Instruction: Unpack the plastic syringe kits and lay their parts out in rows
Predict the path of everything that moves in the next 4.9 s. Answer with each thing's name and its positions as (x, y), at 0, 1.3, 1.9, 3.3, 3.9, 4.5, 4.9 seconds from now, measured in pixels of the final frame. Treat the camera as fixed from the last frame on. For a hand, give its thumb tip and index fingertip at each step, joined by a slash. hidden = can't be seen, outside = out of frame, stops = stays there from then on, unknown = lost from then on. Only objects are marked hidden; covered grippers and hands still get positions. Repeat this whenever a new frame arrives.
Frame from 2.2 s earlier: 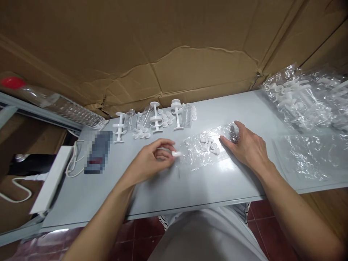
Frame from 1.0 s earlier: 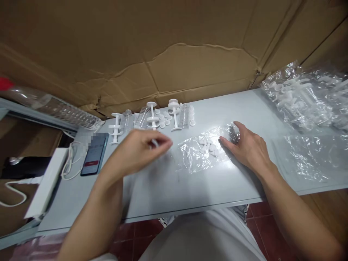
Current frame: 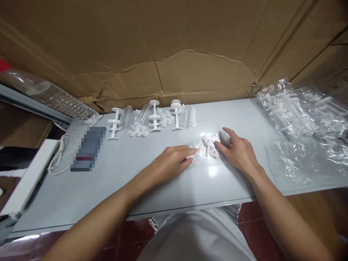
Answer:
clear plastic bag: (211, 147) (209, 153) (223, 148) (211, 151) stops
small white nozzle: (191, 157) (198, 112) (198, 112) (198, 112) hidden hidden hidden
small white nozzle: hidden hidden (210, 142) (199, 125) (195, 108) (199, 117) hidden
left hand: (190, 158)/(198, 157) (196, 163)/(200, 164) (207, 149)/(213, 147) (203, 129)/(197, 127) (197, 109)/(197, 103) (200, 121)/(201, 114) (179, 159)/(180, 166)
right hand: (217, 142)/(223, 130) (218, 141)/(216, 134) (217, 143)/(212, 140) (209, 130)/(201, 129) (201, 118)/(197, 117) (205, 119)/(202, 116) (217, 131)/(214, 129)

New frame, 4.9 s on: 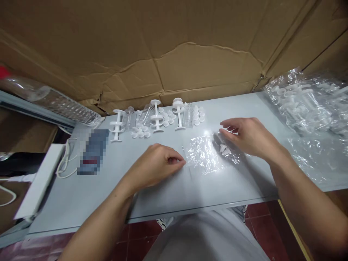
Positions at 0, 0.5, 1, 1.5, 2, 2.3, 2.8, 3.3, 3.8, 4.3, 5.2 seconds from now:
clear plastic bag: (213, 151) (226, 146) (230, 147) (230, 146) (207, 160) (207, 160) (207, 160) (204, 159) (216, 149) (227, 148) (218, 162)
small white nozzle: hidden hidden hidden (206, 155) (200, 132) (197, 125) (207, 113) (205, 110) (205, 110) (205, 110) hidden
small white nozzle: hidden hidden hidden hidden (225, 158) (225, 158) (225, 158) (225, 158) (229, 155) (215, 163) hidden
left hand: (183, 161)/(184, 167) (212, 163)/(219, 154) (223, 153)/(220, 148) (208, 160)/(209, 161) (205, 133)/(202, 136) (197, 128)/(200, 128) (188, 134)/(191, 132) unknown
right hand: (222, 129)/(218, 127) (226, 145)/(219, 135) (225, 145)/(226, 128) (224, 147)/(218, 138) (205, 133)/(202, 135) (200, 122)/(200, 129) (212, 110)/(210, 112) (225, 137)/(223, 131) (232, 144)/(228, 135) (222, 149)/(221, 142) (220, 184)/(209, 170)

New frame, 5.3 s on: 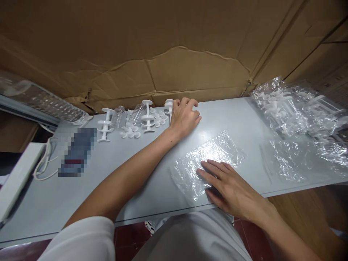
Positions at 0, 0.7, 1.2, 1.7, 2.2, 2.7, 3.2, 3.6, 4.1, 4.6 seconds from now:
clear plastic bag: (207, 164) (317, 124) (308, 161) (317, 165) (297, 157) (302, 158) (304, 162) (302, 159) stops
clear plastic bag: hidden hidden (285, 110) (277, 106) (276, 113) (274, 108) (301, 75) (203, 136) (180, 131) (154, 112)
left hand: (200, 117)/(198, 118) (163, 140)/(166, 138) (217, 172)/(222, 165) (278, 121)/(271, 119) (260, 115)/(257, 115) (285, 132)/(286, 105) (286, 69)/(291, 74) (179, 135)/(180, 137) (158, 132)/(161, 136) (126, 121)/(127, 125)
right hand: (210, 186)/(197, 172) (303, 165)/(300, 144) (295, 181)/(295, 161) (283, 175)/(307, 157) (283, 171)/(290, 153) (286, 170)/(295, 156) (294, 165)/(318, 150) (226, 144)/(239, 123) (218, 132)/(217, 131) (233, 120)/(228, 126)

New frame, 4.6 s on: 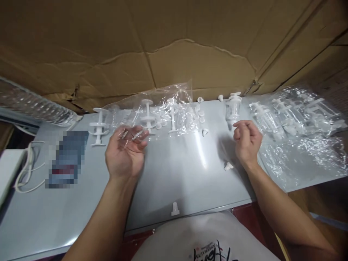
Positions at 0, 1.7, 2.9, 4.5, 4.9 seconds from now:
clear plastic bag: (155, 112) (171, 154) stops
small white nozzle: (228, 167) (213, 164) hidden hidden hidden
small white nozzle: (205, 132) (205, 132) (223, 132) (224, 129) (219, 122)
right hand: (241, 124)/(235, 130) (210, 166)/(211, 165) (213, 131)/(210, 128) (215, 132)/(214, 128) (210, 127)/(208, 120)

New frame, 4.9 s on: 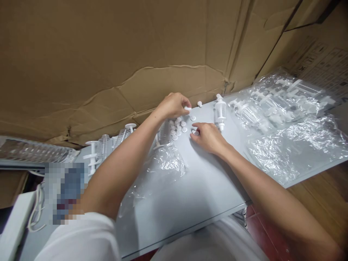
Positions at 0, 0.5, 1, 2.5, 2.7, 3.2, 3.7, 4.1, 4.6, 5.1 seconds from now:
white syringe plunger with collar: (220, 102) (220, 102) (220, 102) (220, 101) (219, 101) (218, 100) (220, 101) (216, 98) (161, 158) (158, 183)
clear ribbed syringe barrel: (220, 113) (220, 113) (220, 113) (220, 111) (220, 111) (217, 110) (220, 114) (218, 112) (182, 156) (178, 170)
white syringe tip cap: (221, 127) (221, 127) (221, 127) hidden hidden hidden (221, 127) (220, 126) (195, 157) (190, 167)
small white nozzle: (194, 130) (198, 126) (202, 129) hidden hidden hidden hidden hidden hidden hidden
small white nozzle: (188, 109) (197, 115) hidden hidden hidden hidden hidden hidden hidden hidden
left hand: (188, 113)/(190, 111) (195, 120)/(198, 116) (198, 108)/(204, 112) (204, 123)/(207, 119) (207, 126)/(209, 124) (206, 129)/(214, 126) (203, 128)/(202, 126) (199, 117)/(194, 111) (162, 178)/(159, 155) (162, 193)/(158, 172)
right hand: (193, 135)/(191, 128) (197, 128)/(197, 125) (200, 132)/(201, 130) (206, 104)/(212, 96) (207, 103)/(209, 96) (209, 105)/(210, 110) (216, 109)/(225, 113) (210, 112)/(219, 116) (180, 175)/(172, 156) (173, 185)/(163, 170)

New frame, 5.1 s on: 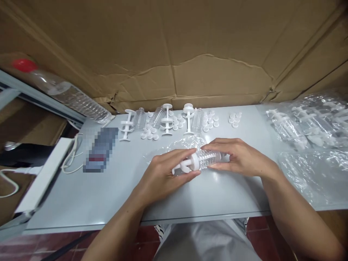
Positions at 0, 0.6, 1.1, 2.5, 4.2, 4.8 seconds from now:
white syringe plunger with collar: (189, 164) (173, 146) (232, 111) (229, 118) stops
clear ribbed syringe barrel: (209, 158) (239, 127) (259, 113) (205, 136) (177, 144) (166, 147)
white syringe tip cap: (226, 157) hidden hidden (231, 135) (202, 147) (212, 140)
left hand: (197, 172)/(201, 152) (182, 151)/(180, 135) (228, 119)/(226, 109) (204, 147)/(202, 130) (166, 142)/(167, 134) (154, 128)/(159, 132)
right hand: (210, 168)/(199, 153) (234, 136)/(234, 124) (251, 121)/(257, 111) (231, 126)/(224, 144) (203, 152)/(201, 147) (211, 145)/(212, 145)

